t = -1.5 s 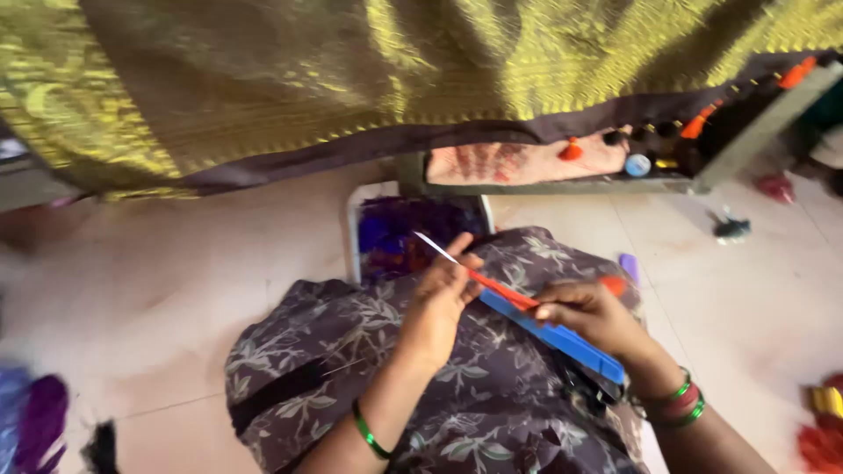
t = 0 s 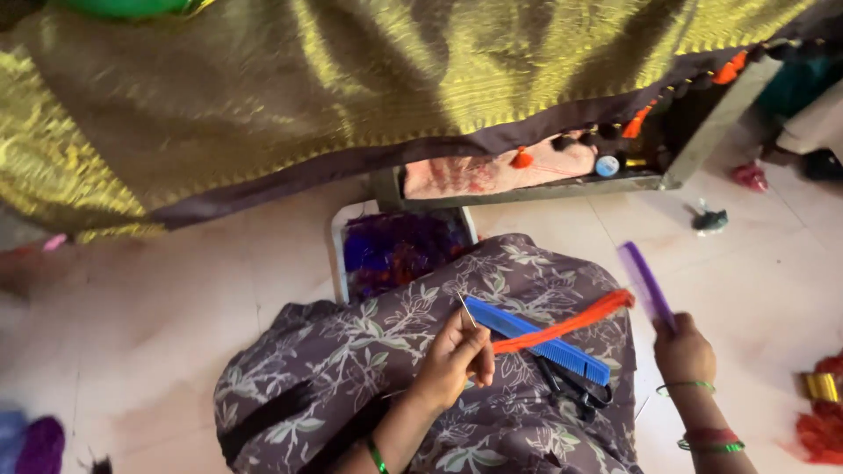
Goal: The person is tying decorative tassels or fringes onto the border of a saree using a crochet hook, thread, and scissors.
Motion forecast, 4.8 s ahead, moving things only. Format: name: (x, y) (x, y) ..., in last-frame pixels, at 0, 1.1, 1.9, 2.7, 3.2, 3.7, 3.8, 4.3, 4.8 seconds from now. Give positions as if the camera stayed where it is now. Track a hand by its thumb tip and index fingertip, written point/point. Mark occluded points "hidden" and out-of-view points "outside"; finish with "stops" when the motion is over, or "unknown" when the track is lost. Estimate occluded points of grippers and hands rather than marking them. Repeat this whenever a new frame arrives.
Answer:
orange thread bundle: (564, 328) (534, 327) (534, 330) (521, 332) (523, 331) (525, 331) (525, 330) (532, 324) (527, 323)
thin metal needle: (466, 311) (438, 314) (438, 316) (435, 317) (415, 313) (414, 314) (418, 312) hidden hidden
purple comb: (649, 287) (610, 268) (628, 275) (582, 265) (587, 283) (637, 266) (567, 285) (621, 255) (609, 268)
left hand: (479, 329)/(480, 336) (448, 334)/(443, 341) (443, 338)/(442, 345) (443, 343)/(439, 349) (428, 336)/(424, 343) (425, 336)/(422, 342) (427, 334)/(424, 340) (446, 339)/(443, 344) (430, 333)/(426, 339)
right hand: (658, 320)/(668, 323) (626, 311)/(634, 307) (637, 315)/(642, 315) (609, 305)/(615, 294) (608, 323)/(611, 313) (644, 310)/(648, 303) (612, 317)/(608, 308) (626, 291)/(628, 289) (623, 305)/(625, 310)

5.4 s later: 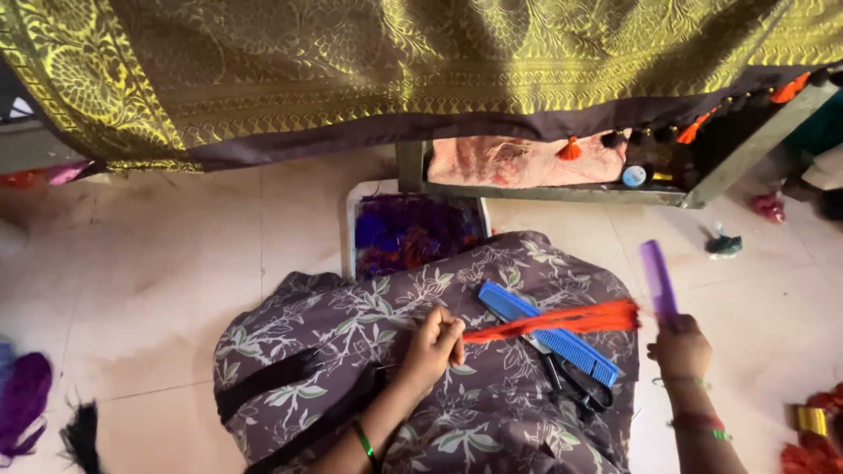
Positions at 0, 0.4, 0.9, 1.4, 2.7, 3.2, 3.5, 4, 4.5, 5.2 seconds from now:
orange thread bundle: (553, 321) (546, 317) (551, 315) (548, 320) (526, 310) (454, 295) (502, 298) (588, 230) (635, 262) (567, 230)
purple comb: (660, 287) (645, 280) (641, 271) (597, 300) (599, 306) (639, 381) (639, 381) (639, 381) (639, 381) hidden
left hand: (457, 321)/(454, 329) (453, 319)/(451, 327) (447, 304)/(443, 309) (440, 309)/(436, 317) (421, 310)/(419, 317) (399, 251)/(391, 256) (479, 290)/(479, 280) (464, 253)/(478, 233) (528, 230)/(518, 194) (556, 192)/(560, 203)
right hand: (656, 315)/(660, 321) (648, 315)/(651, 320) (653, 325)/(654, 321) (638, 349)/(637, 333) (626, 352)/(631, 339) (637, 311)/(636, 297) (500, 295)/(498, 277) outside/(811, 138) (683, 210)/(678, 193) (581, 209)/(567, 210)

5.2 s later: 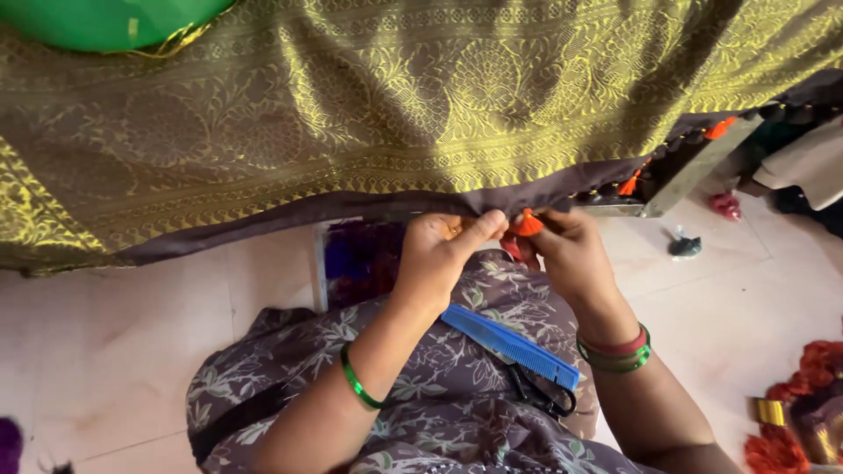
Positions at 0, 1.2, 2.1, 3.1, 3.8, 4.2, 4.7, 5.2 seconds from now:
orange thread bundle: (514, 249) (504, 257) (504, 255) (487, 259) (494, 258) (496, 261) (488, 263) (499, 239)
thin metal needle: hidden hidden hidden hidden hidden (510, 196) (517, 202) (526, 209)
left hand: (494, 218)/(499, 227) (488, 228)/(492, 242) (489, 231)/(493, 244) (484, 205)/(497, 242) (503, 196)/(500, 213) (495, 216)/(509, 246) (505, 220)/(513, 235) (496, 207)/(519, 229)
right hand: (525, 227)/(512, 229) (508, 235)/(500, 237) (516, 233)/(510, 234) (497, 232)/(490, 237) (513, 250)/(492, 243) (509, 229)/(521, 214) (527, 212)/(524, 208) (542, 199)/(559, 196)

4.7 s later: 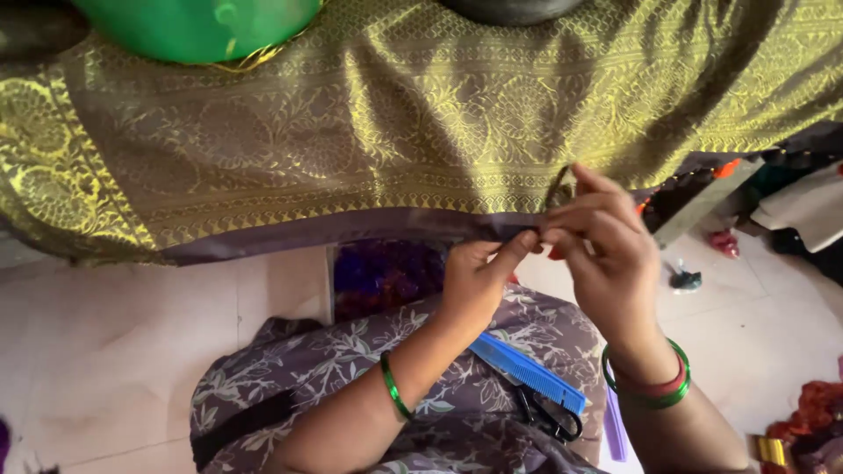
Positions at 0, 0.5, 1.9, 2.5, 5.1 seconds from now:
orange thread bundle: (514, 276) (523, 256) (523, 251) (523, 251) (635, 292)
thin metal needle: (543, 221) (551, 228) (556, 228) (567, 215) hidden
left hand: (529, 238)/(534, 253) (522, 225)/(542, 247) (521, 228)/(538, 249) (520, 224)/(533, 243) (502, 239)/(507, 227)
right hand: (554, 231)/(552, 226) (568, 219)/(585, 217) (569, 213)/(583, 216) (577, 203)/(584, 203) (770, 406)/(750, 403)

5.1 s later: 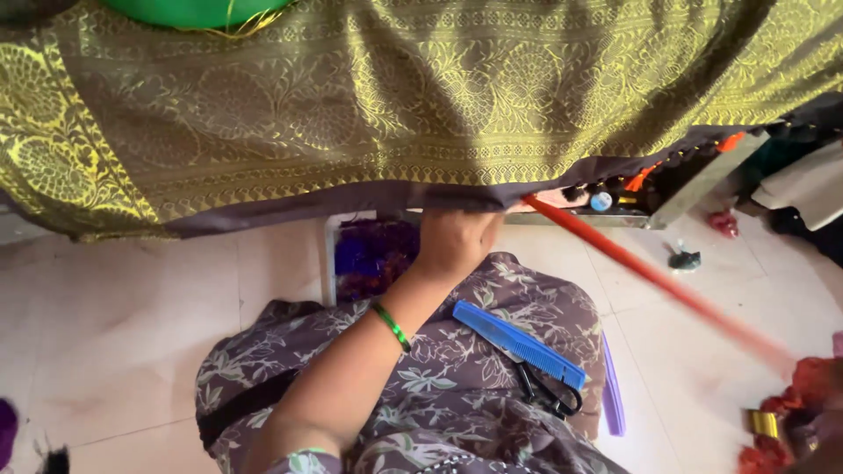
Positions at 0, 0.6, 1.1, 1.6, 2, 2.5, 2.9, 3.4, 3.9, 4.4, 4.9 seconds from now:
orange thread bundle: (639, 267) (509, 215) (509, 215) (509, 215) (509, 215) (532, 210) (558, 226) (569, 227) (565, 228) (558, 234) (556, 241)
left hand: (507, 210)/(512, 197) (485, 196)/(495, 196) (416, 204)/(424, 181) (397, 259)/(403, 232) (385, 199)/(395, 172) (440, 232)/(441, 213) (517, 190)/(526, 173) (533, 204)/(539, 211) (510, 231)/(509, 220) (544, 197)/(547, 198) (525, 217)/(529, 210)
right hand: (770, 380)/(750, 378) (636, 416)/(624, 415) unknown

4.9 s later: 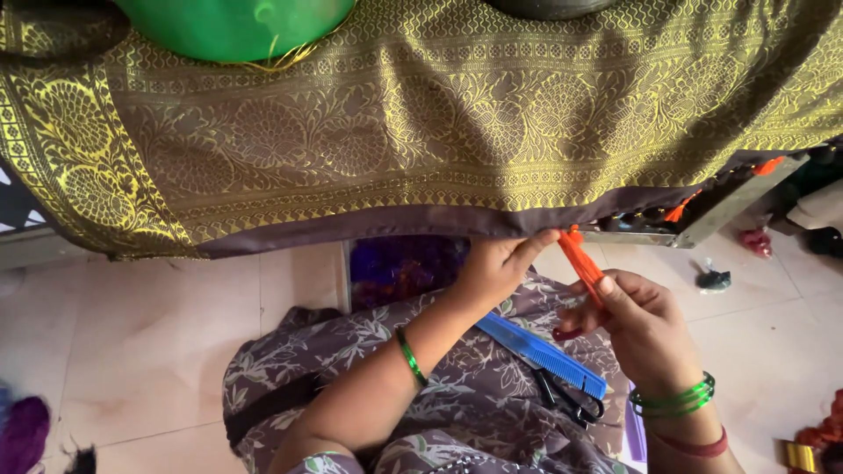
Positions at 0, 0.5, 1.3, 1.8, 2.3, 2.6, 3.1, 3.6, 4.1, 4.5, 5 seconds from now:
orange thread bundle: (584, 269) (538, 284) (532, 289) (527, 289) (524, 289) (509, 290) (513, 275) (517, 262) (516, 259) (503, 276) (520, 258)
blue comb: (540, 354) (540, 354) (540, 354) (540, 354) (512, 335) (522, 350) (505, 377) (622, 284) (614, 271) (618, 238) (620, 273)
left hand: (550, 239)/(554, 232) (550, 235)/(567, 246) (539, 223)/(543, 223) (557, 229)/(553, 240) (548, 216)/(556, 223) (550, 215)/(552, 230) (552, 220)/(549, 244) (530, 210)/(541, 229) (531, 217)/(540, 235) stops
right hand: (604, 280)/(580, 296) (540, 298)/(525, 308) (542, 235)/(531, 238) (541, 381)/(544, 360) (554, 381)/(538, 344) (555, 380)/(546, 343) (560, 375)/(546, 325) (612, 279)/(583, 284) (601, 267)/(579, 255) (600, 253)/(583, 241) (596, 265)/(572, 264)

